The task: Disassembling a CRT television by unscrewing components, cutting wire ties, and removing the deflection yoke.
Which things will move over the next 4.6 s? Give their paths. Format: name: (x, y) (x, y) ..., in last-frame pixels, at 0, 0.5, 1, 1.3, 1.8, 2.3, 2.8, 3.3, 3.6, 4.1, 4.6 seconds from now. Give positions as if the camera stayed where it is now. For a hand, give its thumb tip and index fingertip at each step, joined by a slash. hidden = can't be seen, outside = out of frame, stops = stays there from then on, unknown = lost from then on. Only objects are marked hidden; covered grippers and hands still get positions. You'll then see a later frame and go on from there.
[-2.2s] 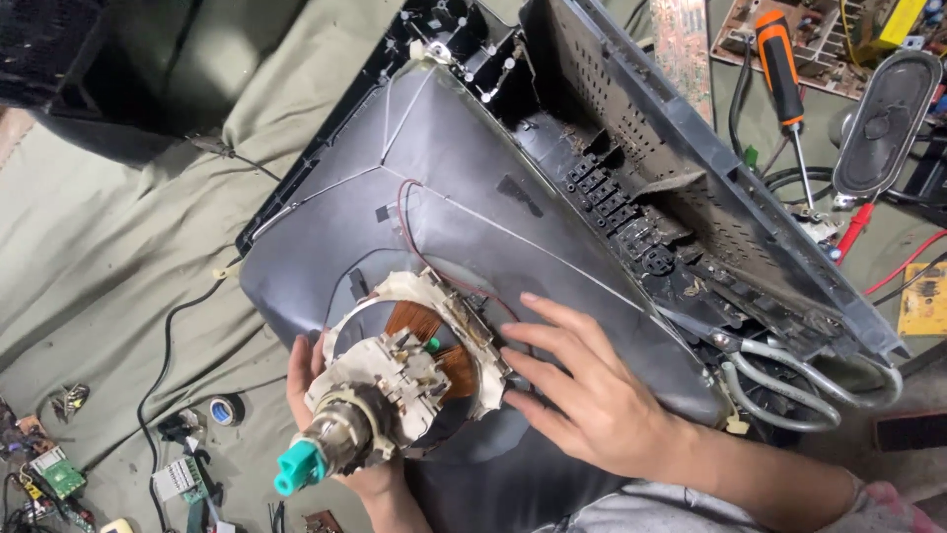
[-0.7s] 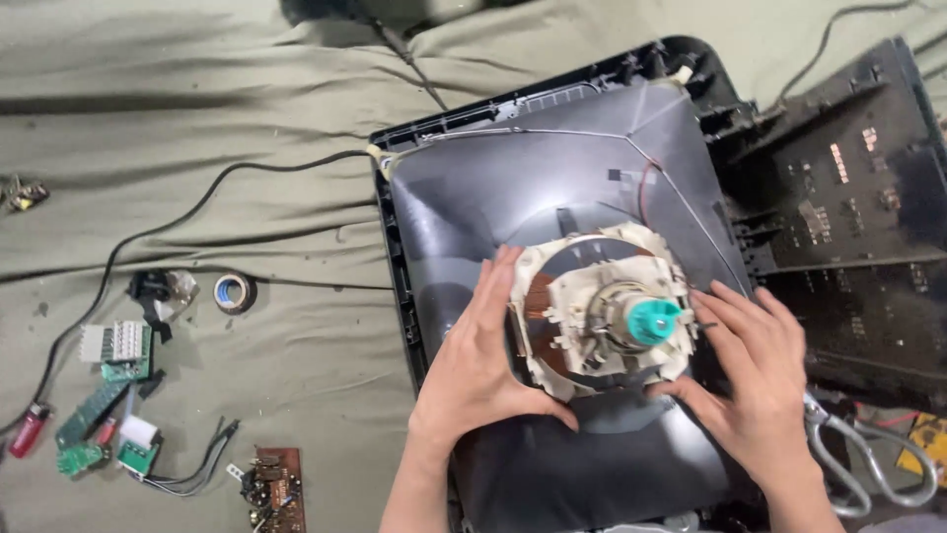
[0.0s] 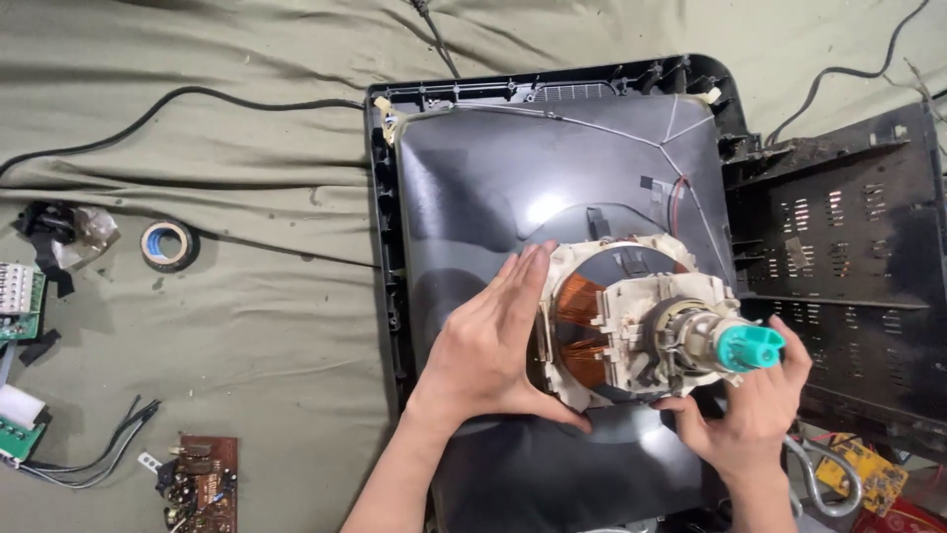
left hand: (597, 414)/(545, 252) (591, 427)/(526, 242) (590, 425)/(531, 231) (590, 417)/(550, 247) (598, 412)/(553, 246) (582, 431)/(549, 226) (549, 242)/(585, 235) (575, 235)/(580, 243) (578, 246)/(581, 225) (572, 246)/(569, 229) (576, 244)/(574, 241)
right hand: (656, 383)/(712, 337) (725, 301)/(715, 243) (689, 239)/(679, 243) (688, 253)/(680, 253) (697, 259)/(688, 255) (703, 241)/(677, 230) (709, 338)/(705, 283) (649, 403)/(712, 322) (644, 405)/(707, 320) (649, 387)/(714, 326) (649, 383)/(699, 324)

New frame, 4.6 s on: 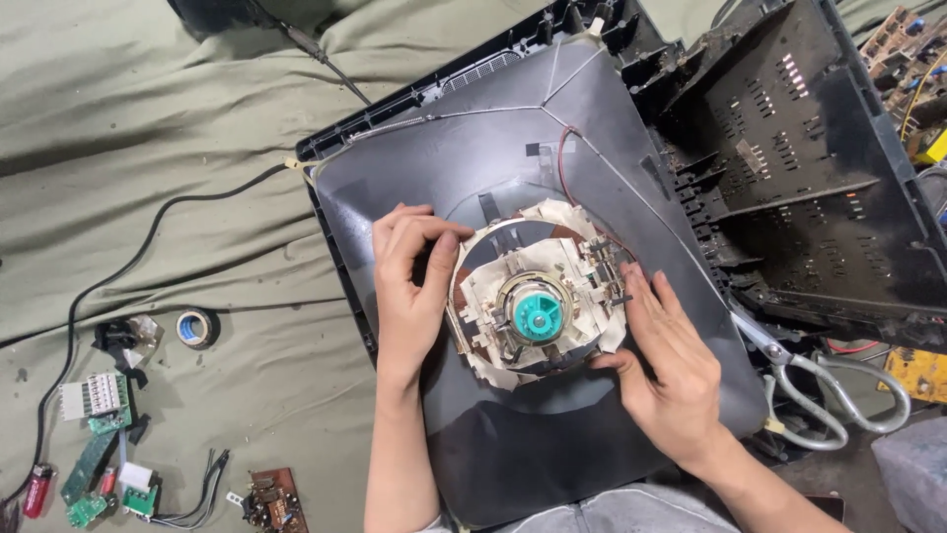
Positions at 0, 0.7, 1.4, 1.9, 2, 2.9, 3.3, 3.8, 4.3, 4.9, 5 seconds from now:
left hand: (458, 240)/(466, 235) (452, 243)/(448, 214) (443, 238)/(436, 214) (411, 209)/(506, 200) (408, 196)/(518, 194) (519, 417)/(435, 263) (543, 386)/(434, 270) (554, 364)/(437, 272) (561, 367)/(438, 277) stops
right hand: (596, 352)/(622, 283) (607, 354)/(614, 275) (595, 351)/(612, 275) (663, 292)/(630, 228) (658, 278)/(621, 218) (593, 371)/(624, 260) (588, 368)/(600, 224) (577, 377)/(576, 212) (584, 358)/(571, 229) (586, 356)/(576, 234) (586, 353)/(575, 237)

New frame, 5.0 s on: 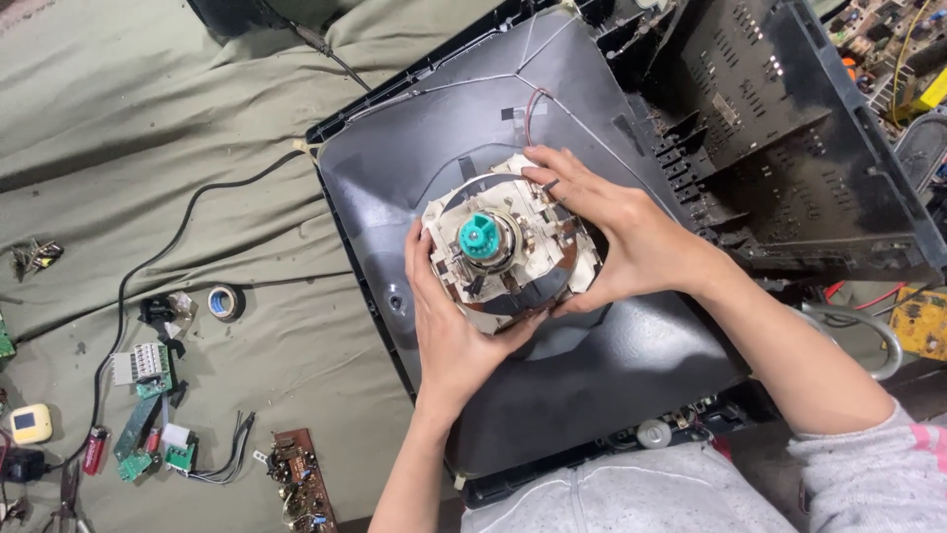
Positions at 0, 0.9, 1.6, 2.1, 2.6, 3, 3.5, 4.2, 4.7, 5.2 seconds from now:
left hand: (545, 315)/(422, 231) (383, 218)/(478, 177) (519, 128)/(565, 174) (478, 171)/(540, 169) (458, 347)/(514, 188) (515, 334)/(511, 184) (535, 307)/(523, 190) (531, 308)/(520, 201) (533, 310)/(516, 201) (534, 309)/(512, 206)
right hand: (564, 305)/(532, 181) (500, 340)/(597, 227) (464, 342)/(591, 246) (469, 330)/(598, 236) (471, 329)/(589, 230) (467, 335)/(598, 227) (471, 333)/(582, 228) (479, 329)/(574, 226) (476, 331)/(564, 229) (481, 335)/(564, 228)

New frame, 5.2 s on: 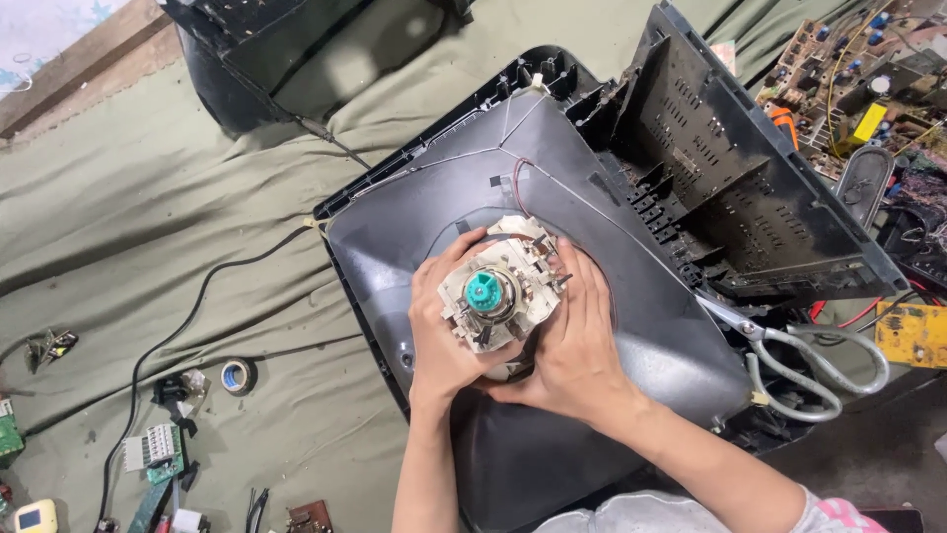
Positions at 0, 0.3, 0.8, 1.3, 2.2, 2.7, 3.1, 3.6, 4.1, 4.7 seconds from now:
left hand: (527, 342)/(496, 250) (527, 336)/(500, 249) (539, 394)/(414, 295) (578, 370)/(428, 291) (555, 324)/(469, 255) (549, 330)/(465, 252) (522, 353)/(479, 225) (527, 335)/(495, 232) (525, 325)/(496, 241) (523, 335)/(495, 251)
right hand: (480, 373)/(545, 264) (480, 369)/(551, 265) (604, 312)/(601, 232) (524, 186)/(464, 235) (541, 203)/(469, 239) (554, 198)/(470, 225) (526, 353)/(555, 240) (510, 374)/(539, 228) (515, 368)/(534, 230) (514, 367)/(532, 235)

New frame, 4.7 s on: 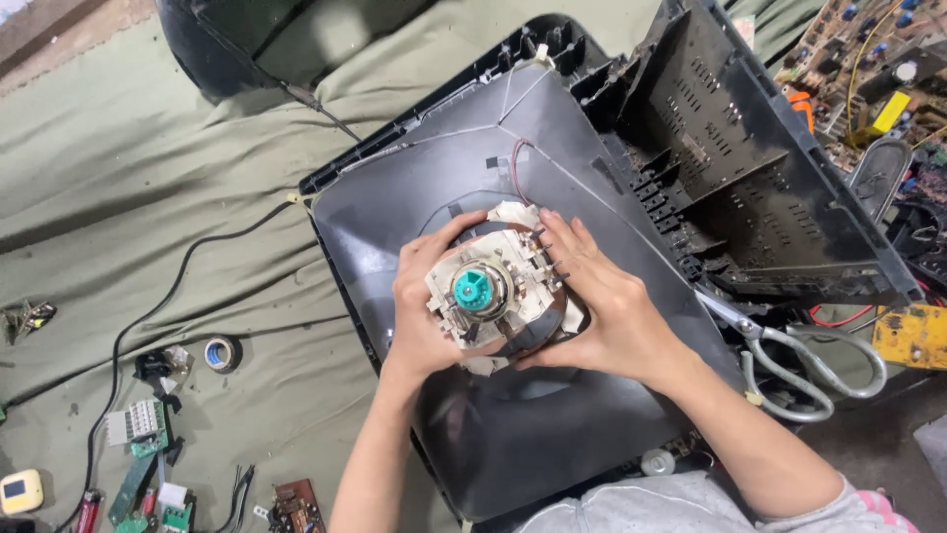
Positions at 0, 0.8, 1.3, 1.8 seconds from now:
left hand: (523, 334)/(496, 243) (534, 368)/(446, 241) (537, 349)/(440, 249) (530, 359)/(441, 254)
right hand: (511, 364)/(538, 228) (531, 318)/(529, 235) (534, 322)/(534, 242) (593, 284)/(523, 256)

